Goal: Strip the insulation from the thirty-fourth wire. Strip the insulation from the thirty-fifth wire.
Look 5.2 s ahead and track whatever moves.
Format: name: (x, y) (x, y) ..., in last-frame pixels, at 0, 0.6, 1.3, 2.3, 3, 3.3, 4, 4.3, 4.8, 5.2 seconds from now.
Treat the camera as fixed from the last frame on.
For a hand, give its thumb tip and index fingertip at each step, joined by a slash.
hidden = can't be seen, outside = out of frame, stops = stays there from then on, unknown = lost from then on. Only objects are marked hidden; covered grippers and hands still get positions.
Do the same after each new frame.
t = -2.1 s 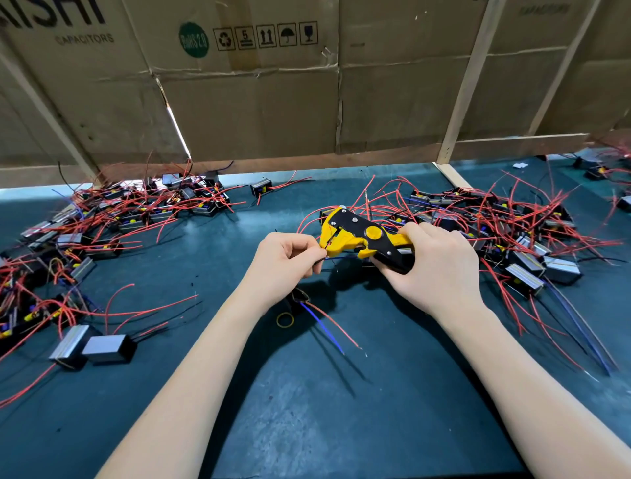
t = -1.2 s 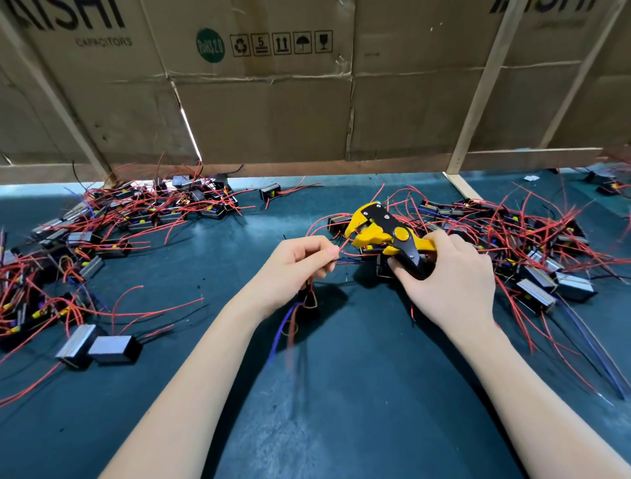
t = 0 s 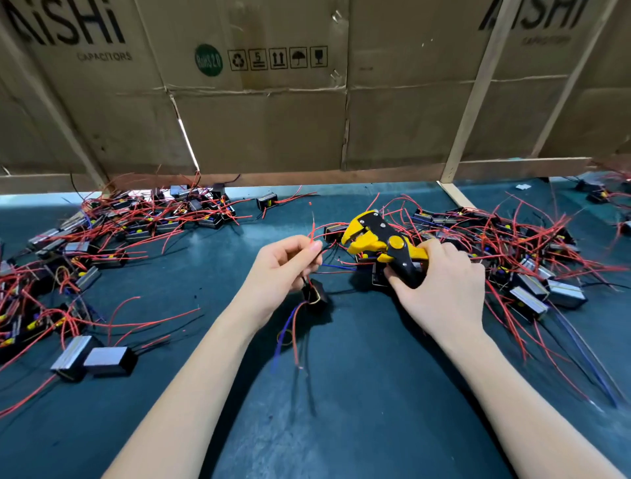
yellow and black wire stripper: (387, 244) (369, 249) (373, 249) (451, 216) (428, 224) (430, 223) (406, 231) (364, 246) (433, 226) (418, 228)
black module with red and blue wires: (314, 295) (329, 300) (330, 298) (355, 288) (440, 252) stops
black module with red wires: hidden hidden hidden hidden hidden hidden (278, 273) (264, 263) (264, 263) (258, 263)
black module with red wires: hidden hidden hidden hidden hidden hidden hidden (253, 281) (211, 283) (211, 283)
left hand: (320, 244)/(320, 265) (323, 247)/(317, 268) (327, 253)/(327, 267) (351, 274)/(355, 253) (140, 266)/(136, 250) (235, 240)/(234, 227) (261, 256)/(240, 270) (245, 263)/(247, 260) (225, 240)/(207, 222) (258, 259)/(257, 258)
right hand: (388, 269)/(420, 256) (370, 276)/(401, 268) (378, 275)/(406, 276) (429, 232)/(439, 252) (411, 243)/(426, 248) (413, 243)/(427, 246) (381, 256)/(368, 273) (351, 262)/(342, 283) (407, 229)/(393, 245) (394, 244)/(374, 254)

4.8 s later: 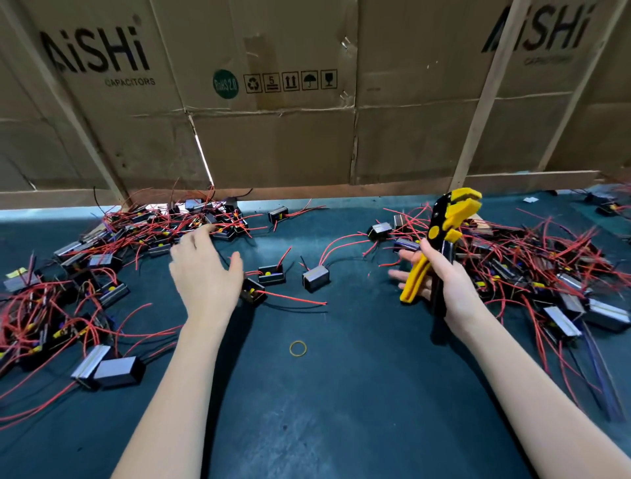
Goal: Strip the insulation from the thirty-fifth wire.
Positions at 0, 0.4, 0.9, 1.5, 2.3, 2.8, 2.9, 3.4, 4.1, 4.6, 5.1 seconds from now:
yellow and black wire stripper: (441, 240) (426, 242) (411, 250) (415, 249) (373, 265) (444, 235) (458, 228) (406, 248) (387, 262) (388, 266) (402, 257)
black module with red wires: (315, 278) (315, 278) (315, 278) (315, 278) (332, 287) (331, 296) (332, 289) (330, 289) (329, 296) (329, 300) (332, 302)
black module with red wires: (271, 275) (268, 275) (265, 275) (224, 271) stops
left hand: (239, 253)/(223, 235) (270, 271)/(269, 270) (277, 272)/(275, 270) (311, 259)/(295, 265) (327, 276)/(317, 290) (330, 276)/(329, 284) (332, 268)/(331, 275) (343, 267)/(348, 273) (342, 274)/(342, 282) (343, 275)/(344, 287) (344, 277)/(352, 296)
right hand: (415, 243)/(402, 258) (404, 258)/(384, 268) (390, 275)/(380, 283) (388, 275)/(381, 280) (366, 300)/(363, 303) (408, 255)/(407, 264) (412, 253)/(423, 254) (405, 270)/(442, 269) (392, 282)/(431, 276) (397, 285)/(432, 286) (406, 276)/(448, 267)

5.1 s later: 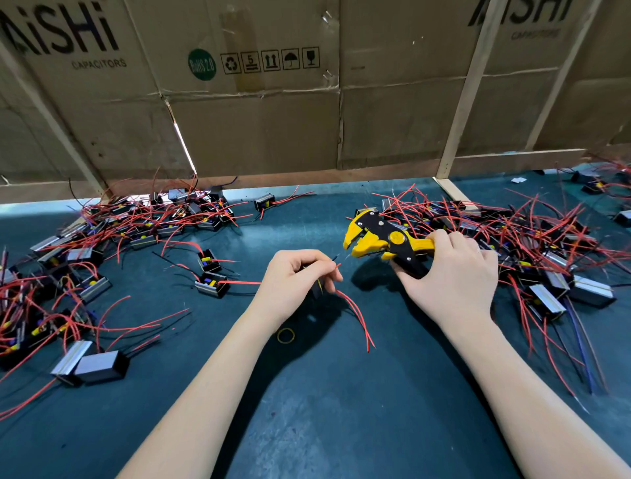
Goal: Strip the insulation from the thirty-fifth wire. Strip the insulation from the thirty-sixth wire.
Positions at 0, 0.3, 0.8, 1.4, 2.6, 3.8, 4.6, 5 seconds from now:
yellow and black wire stripper: (389, 241) (376, 248) (373, 249) (408, 228) (384, 240) (425, 226) (408, 225) (385, 241)
black module with red wires: (317, 287) (316, 289) (316, 290) (367, 272) hidden hidden hidden hidden
black module with red wires: (208, 262) (208, 262) (208, 262) (208, 262) (293, 274) (328, 298) (333, 294) (312, 293)
black module with red wires: (211, 285) (211, 285) (211, 285) (211, 285) (211, 285) (220, 284) (181, 292) (181, 292)
left hand: (330, 263)/(338, 281) (329, 266)/(338, 285) (332, 269)/(338, 287) (321, 260)/(313, 217) (284, 269)/(284, 255) (284, 296)/(292, 289) (331, 314)/(340, 302) (332, 271)/(336, 283)
right hand: (394, 260)/(436, 249) (382, 266)/(421, 251) (381, 275)/(420, 280) (405, 249)/(442, 244) (375, 260)/(402, 256) (405, 231)/(381, 257) (386, 247)/(383, 262) (396, 270)/(430, 246)

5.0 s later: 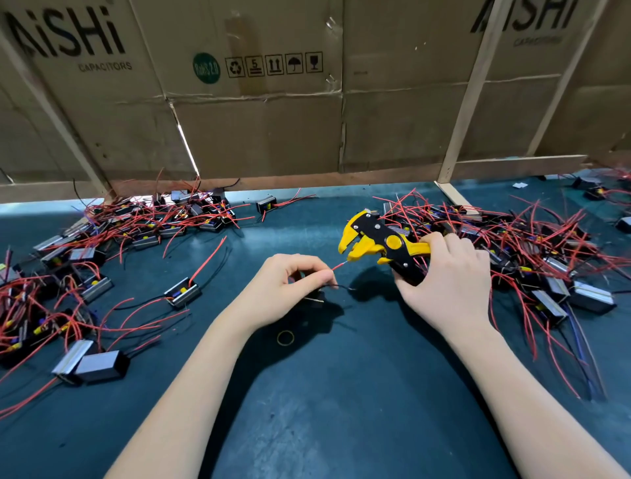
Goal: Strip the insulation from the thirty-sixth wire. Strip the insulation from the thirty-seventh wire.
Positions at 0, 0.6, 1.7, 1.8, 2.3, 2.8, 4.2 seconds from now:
black module with red wires: (313, 295) (315, 287) (324, 297) (324, 302) (320, 302) (318, 293) (327, 228)
black module with red wires: (181, 293) (181, 293) (181, 293) (181, 293) (181, 293) (181, 293) (256, 273)
left hand: (332, 274)/(336, 287) (327, 263)/(329, 283) (329, 269)/(332, 287) (333, 280)/(332, 294) (330, 287)/(325, 291) (324, 273)/(322, 281) (264, 257)/(269, 262)
right hand: (396, 274)/(430, 250) (396, 279)/(422, 247) (390, 265)/(426, 253) (394, 265)/(429, 254) (395, 272)/(426, 256) (387, 277)/(417, 261) (390, 265)/(422, 256)

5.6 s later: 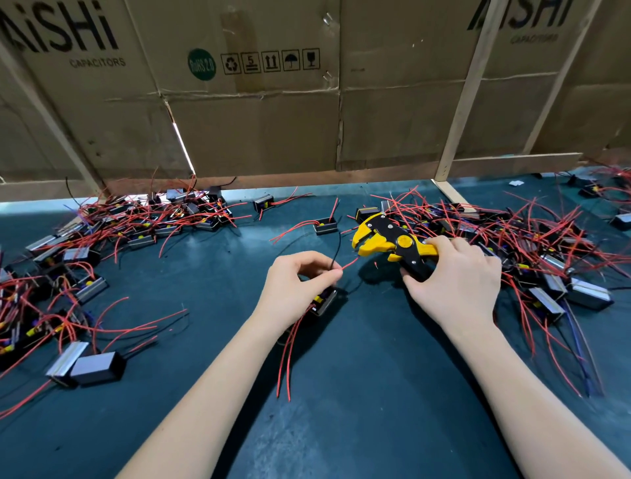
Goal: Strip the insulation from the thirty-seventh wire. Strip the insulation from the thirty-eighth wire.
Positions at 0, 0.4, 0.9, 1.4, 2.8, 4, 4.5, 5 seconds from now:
yellow and black wire stripper: (396, 243) (395, 245) (393, 243) (397, 236) (378, 254) (416, 226) (413, 226) (407, 229)
black module with red wires: (323, 300) (316, 289) (315, 291) (310, 292) hidden (362, 271) stops
left hand: (339, 273)/(340, 275) (329, 252)/(332, 261) (328, 255)/(330, 264) (320, 248)/(328, 265) (334, 287)/(302, 301) (336, 274)/(328, 223) (127, 279)/(105, 273) (294, 237)/(296, 237)
right hand: (407, 271)/(434, 252) (405, 272)/(430, 249) (397, 266)/(422, 255) (397, 258)/(429, 258) (386, 277)/(418, 277) (402, 250)/(425, 250) (401, 251)/(422, 245) (397, 254)/(418, 245)

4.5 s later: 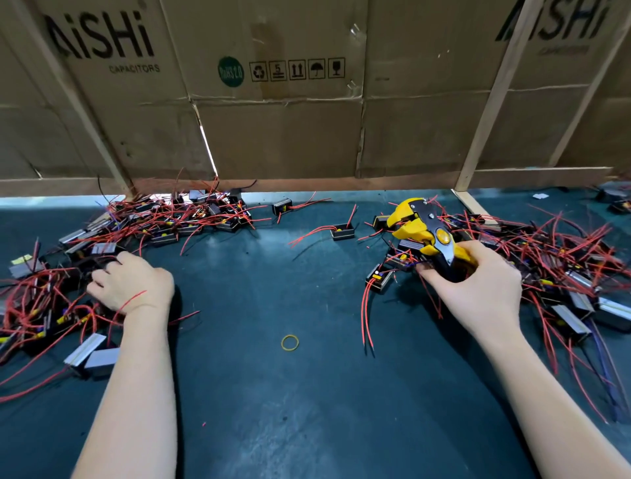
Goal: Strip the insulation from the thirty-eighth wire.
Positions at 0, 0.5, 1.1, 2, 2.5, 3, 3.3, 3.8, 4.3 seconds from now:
yellow and black wire stripper: (433, 236) (426, 238) (419, 242) (397, 258) (398, 258) (415, 249) (403, 258) (405, 257) (410, 252)
black module with red wires: hidden (313, 270) (322, 327) (336, 318) (331, 318) (328, 316) (331, 310) (327, 309) (324, 307)
left hand: (150, 274)/(130, 268) (313, 242)/(315, 242) (318, 264)/(323, 286) (351, 277)/(339, 300) (349, 279)/(335, 299) (331, 272)/(304, 292) (350, 278)/(354, 290) stops
right hand: (420, 261)/(441, 255) (416, 263)/(437, 256) (414, 266)/(438, 256) (404, 285)/(430, 265) (404, 283)/(433, 287) (413, 273)/(445, 262) (407, 282)/(437, 265) (406, 281)/(435, 266) (410, 275)/(442, 283)

